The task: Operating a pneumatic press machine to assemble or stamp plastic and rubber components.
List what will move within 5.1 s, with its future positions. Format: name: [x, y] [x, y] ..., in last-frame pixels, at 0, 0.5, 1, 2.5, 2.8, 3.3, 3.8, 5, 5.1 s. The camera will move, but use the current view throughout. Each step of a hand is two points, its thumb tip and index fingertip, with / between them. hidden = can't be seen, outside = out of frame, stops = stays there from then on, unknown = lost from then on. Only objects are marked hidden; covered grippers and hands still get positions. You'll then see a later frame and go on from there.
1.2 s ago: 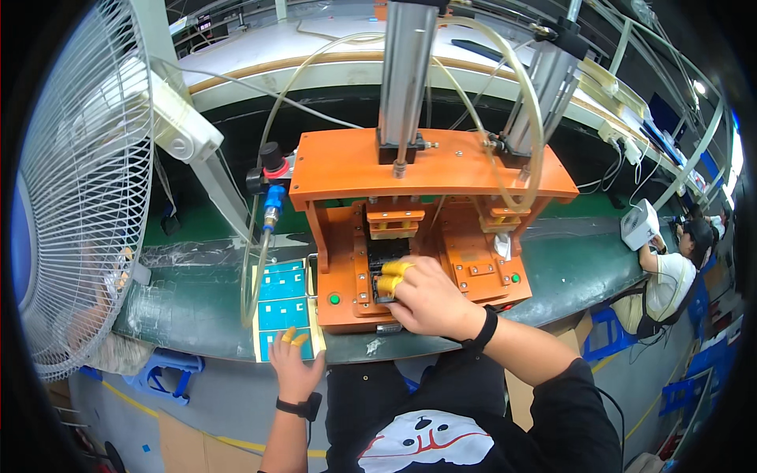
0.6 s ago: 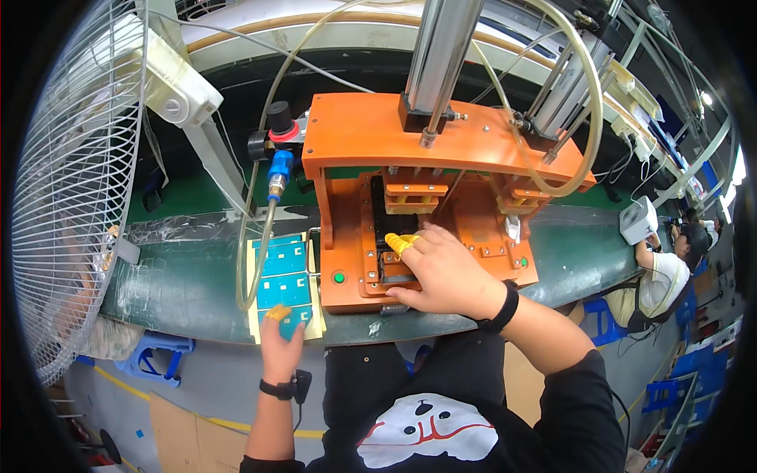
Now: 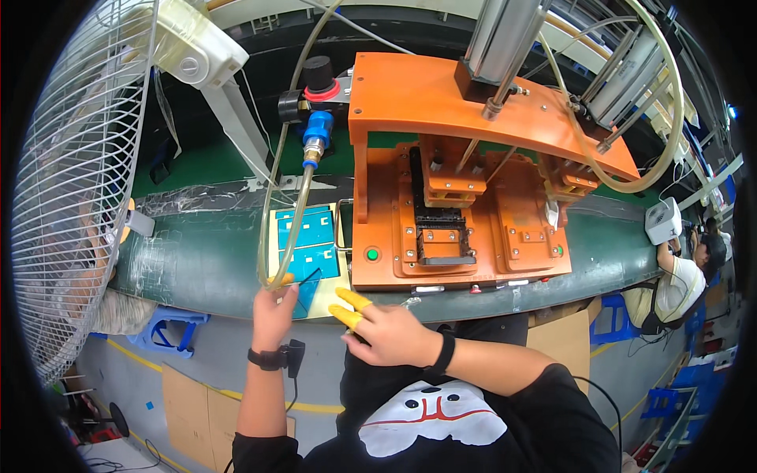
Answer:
blue adhesive film piece: [305, 291] [206, 296] [386, 349] [392, 206] [396, 200] [400, 186] [404, 189] [444, 201] [444, 201]
left hand: [295, 288]/[291, 279] [184, 301]/[183, 296] [354, 335]/[359, 313] [367, 166]/[364, 146] [375, 166]/[378, 146] [372, 158]/[371, 142] [386, 161]/[384, 144] [371, 255]/[362, 221] [370, 256]/[362, 222]
right hand: [351, 337]/[344, 305] [373, 346]/[360, 319] [450, 276]/[455, 253] [554, 199]/[548, 203] [559, 260]/[558, 257] [552, 280]/[559, 270] [548, 277]/[556, 265] [551, 282]/[557, 270] [550, 283]/[557, 271]

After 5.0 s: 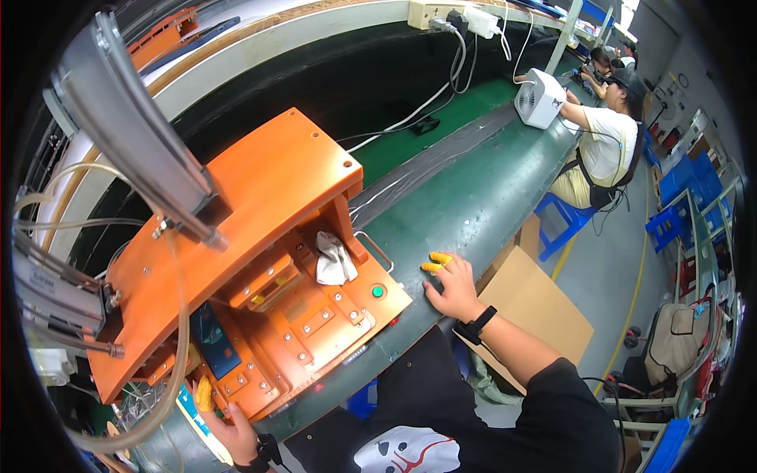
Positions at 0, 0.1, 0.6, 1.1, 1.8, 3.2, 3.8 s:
black plastic housing: hidden hidden hidden [389, 140] [299, 416] [235, 351] [234, 348]
left hand: [227, 405]/[202, 385] [227, 407]/[203, 387] [234, 407]/[205, 390] [237, 406]/[214, 392] [214, 424]/[200, 410] [246, 410]/[230, 406] [223, 410]/[216, 406]
right hand: [429, 285]/[427, 269] [429, 286]/[428, 269] [417, 174]/[420, 158] [406, 153]/[406, 149] outside/[354, 472] [262, 407]/[236, 379] [252, 450]/[231, 428]

